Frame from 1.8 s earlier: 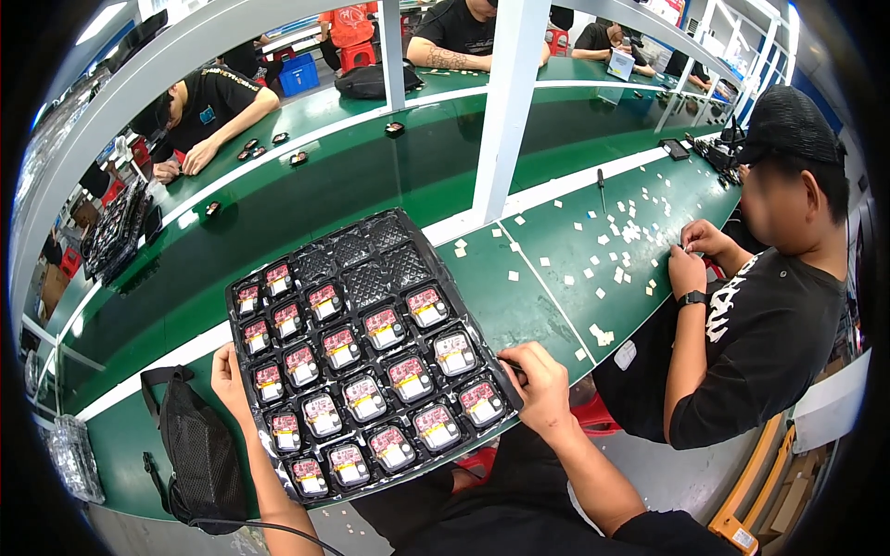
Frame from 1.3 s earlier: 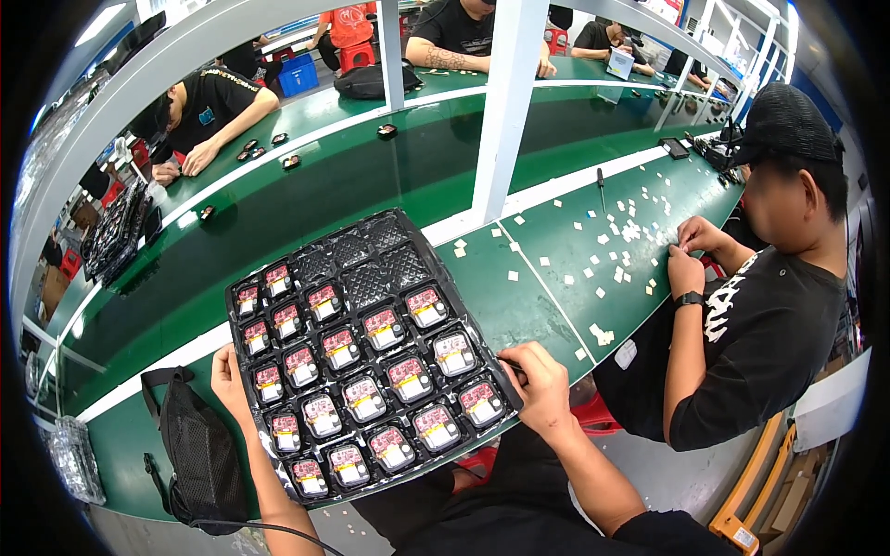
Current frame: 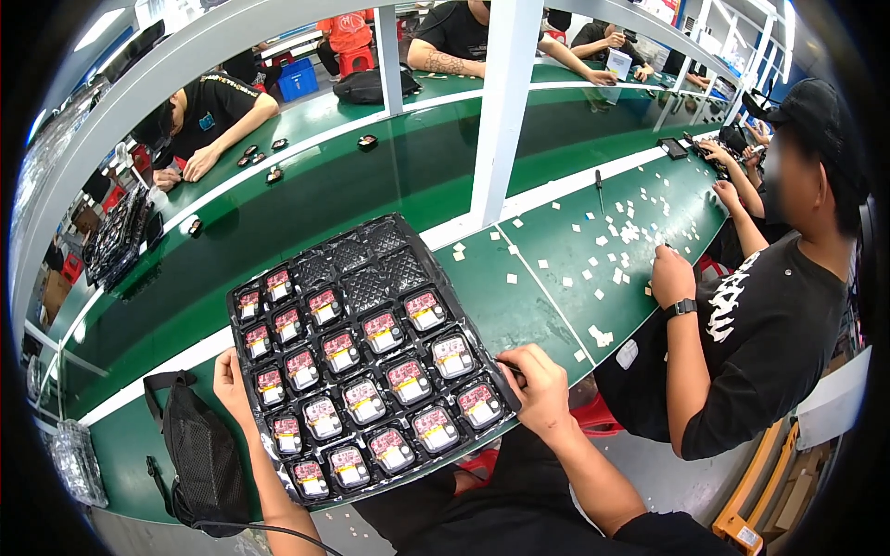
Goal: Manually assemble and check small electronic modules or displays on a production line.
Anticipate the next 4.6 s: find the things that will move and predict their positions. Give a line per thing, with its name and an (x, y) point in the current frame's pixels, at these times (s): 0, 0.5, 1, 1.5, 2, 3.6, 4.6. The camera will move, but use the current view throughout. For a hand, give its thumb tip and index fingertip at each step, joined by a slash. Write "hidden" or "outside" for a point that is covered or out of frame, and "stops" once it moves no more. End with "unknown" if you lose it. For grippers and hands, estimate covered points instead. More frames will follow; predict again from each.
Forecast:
metal tweezers: (512, 370) (510, 369) (508, 368) (522, 334) (523, 346) (481, 470) (474, 471)
small black module with red circuit board: hidden hidden hidden (529, 316) (518, 335) (466, 490) (463, 489)
left hand: (232, 352)/(243, 352) (232, 351)/(243, 353) (199, 370)/(208, 369) (189, 426)/(189, 415) (281, 491)/(270, 476) (488, 515)/(449, 463) (483, 510)/(442, 464)
right hand: (499, 367)/(503, 359) (498, 367)/(502, 358) (503, 372)/(506, 360) (517, 335)/(535, 317) (517, 349)/(528, 331) (488, 473)/(492, 460) (484, 472)/(491, 465)

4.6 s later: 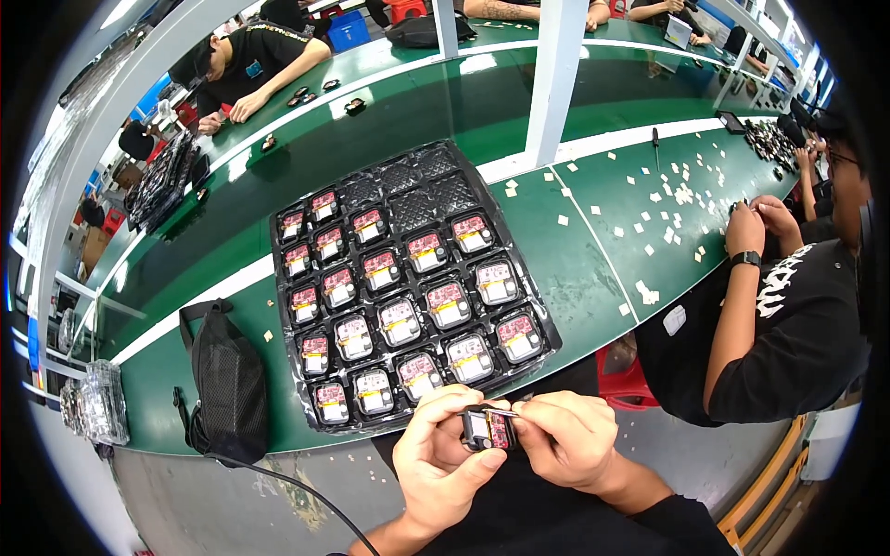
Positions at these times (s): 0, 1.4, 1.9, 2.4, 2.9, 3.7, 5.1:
metal tweezers: (502, 413) (506, 417) (504, 410) (504, 416) (500, 418) (502, 420) (569, 289)
left hand: (505, 456)/(470, 399) (499, 454)/(482, 399) (500, 462)/(475, 402) (500, 462)/(475, 403) (499, 463)/(476, 403) (502, 466)/(471, 405) (382, 201)/(366, 194)
right hand: (512, 416)/(521, 408) (512, 420)/(520, 406) (527, 412)/(527, 399) (529, 419)/(526, 410) (523, 419)/(522, 409) (516, 423)/(517, 409) (569, 291)/(570, 285)

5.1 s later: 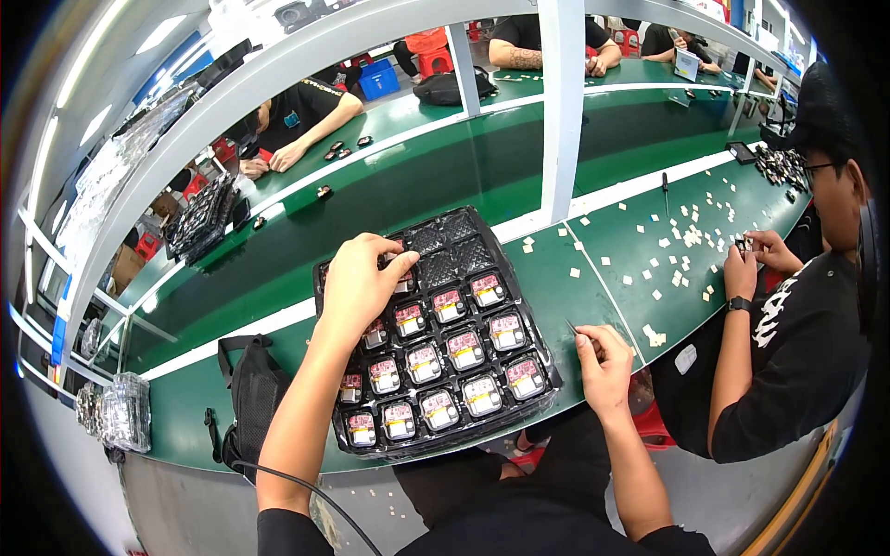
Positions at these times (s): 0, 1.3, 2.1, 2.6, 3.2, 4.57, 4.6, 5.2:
metal tweezers: (580, 335) (599, 335) (589, 335) (607, 307) (577, 501) (509, 440) stops
small black module with red circuit board: hidden hidden (603, 294) (604, 293) (540, 441) (483, 458) stops
left hand: (412, 257)/(398, 250) (290, 305)/(296, 305) (297, 327)/(295, 312) (279, 378)/(273, 364) (523, 473)/(495, 413) (493, 495)/(463, 430) (493, 495)/(463, 430) (497, 493)/(470, 428)
right hand: (580, 336)/(581, 331) (589, 327)/(587, 328) (586, 333)/(589, 327) (597, 306)/(616, 298) (528, 460)/(576, 455) (537, 452)/(526, 432) (537, 453)/(527, 434) (530, 447)/(523, 436)

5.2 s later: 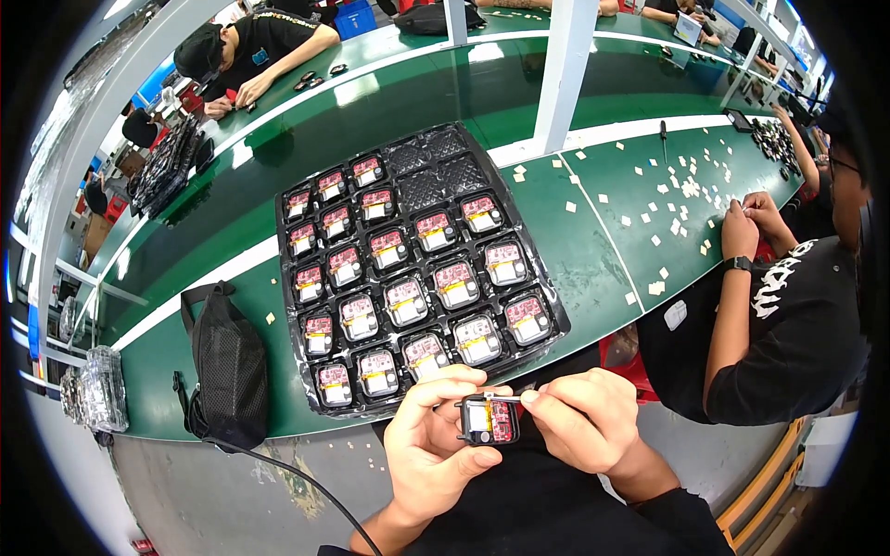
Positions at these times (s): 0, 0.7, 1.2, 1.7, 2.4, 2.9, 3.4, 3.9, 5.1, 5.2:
metal tweezers: (505, 398) (510, 403) (584, 334) (580, 284) (574, 286) (573, 290) (573, 292) (573, 297) (614, 266) (615, 350)
small black module with red circuit board: (489, 420) (494, 424) (478, 433) (416, 202) (421, 188) stops
small black module with red circuit board: hidden hidden hidden hidden hidden hidden hidden hidden (595, 243) (578, 312)
left hand: (503, 463)/(467, 384) (510, 466)/(474, 387) (495, 482)/(453, 401) (441, 210)/(411, 190) (453, 235)/(416, 188) (416, 334)/(370, 270) (459, 355)/(421, 300) (453, 353)/(419, 298) (511, 427)/(499, 399) (519, 445)/(497, 398)
right hand: (533, 404)/(529, 392) (528, 406)/(531, 394) (570, 338)/(580, 319) (573, 287)/(576, 274) (569, 289)/(573, 276) (567, 290)/(571, 277) (568, 291)/(571, 280) (564, 291)/(566, 281) (595, 268)/(610, 258) (569, 346)/(598, 321)

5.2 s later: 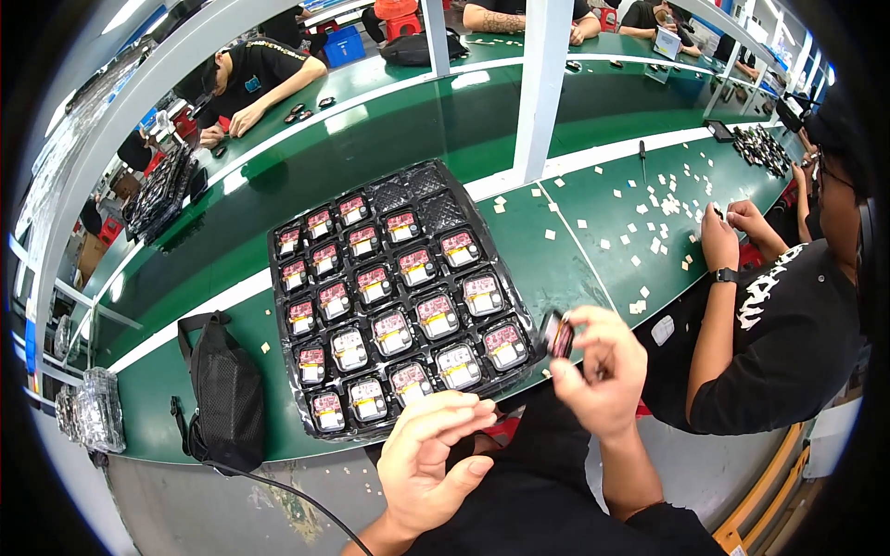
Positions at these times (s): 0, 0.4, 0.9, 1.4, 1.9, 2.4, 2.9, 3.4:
metal tweezers: (595, 370) (552, 477) (497, 424) (492, 418) (494, 414) (491, 416) (566, 301) (561, 308)
small black module with red circuit board: (558, 335) (493, 435) (470, 431) (472, 431) (473, 428) (468, 429) (398, 237) (396, 198)
left hand: (503, 461)/(479, 418) (490, 472)/(478, 398) (466, 470)/(449, 400) (473, 467)/(454, 399) (487, 466)/(456, 397) (479, 464)/(453, 397) (417, 251)/(390, 229) (416, 215)/(400, 202)
right hand: (551, 368)/(577, 342) (492, 473)/(527, 429) (502, 432)/(513, 411) (501, 421)/(509, 405) (505, 419)/(511, 402) (507, 418)/(512, 400) (561, 304)/(564, 296) (559, 307)/(563, 299)

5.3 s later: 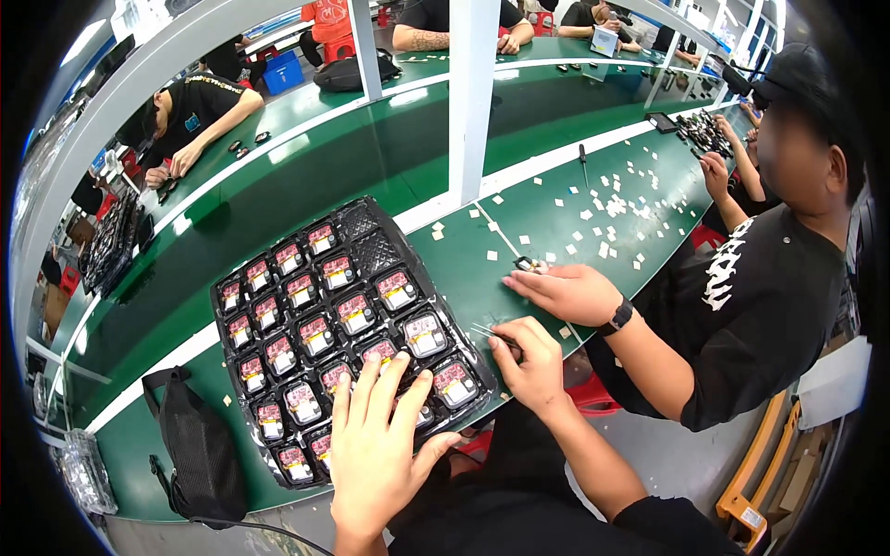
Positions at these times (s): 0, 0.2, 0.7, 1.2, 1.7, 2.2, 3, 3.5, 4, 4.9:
metal tweezers: (496, 336) (500, 334) (520, 287) (549, 361) (505, 484) (469, 454) (452, 448) stops
small black module with red circuit board: (527, 265) (527, 265) (516, 280) (526, 357) (481, 489) (418, 482) (418, 477) (422, 477) (420, 472) hidden
left hand: (456, 435)/(424, 377) (452, 434)/(416, 375) (474, 483)/(441, 446) (483, 476)/(458, 444) (474, 509)/(468, 441) (418, 505)/(409, 434) (430, 499)/(417, 434) (429, 497)/(415, 432) (430, 490)/(417, 429) unknown
right hand: (495, 340)/(498, 328) (493, 340)/(499, 321) (510, 297)/(519, 277) (504, 374)/(522, 334) (465, 529)/(482, 432) (467, 463)/(483, 437) (477, 446)/(473, 432) stops

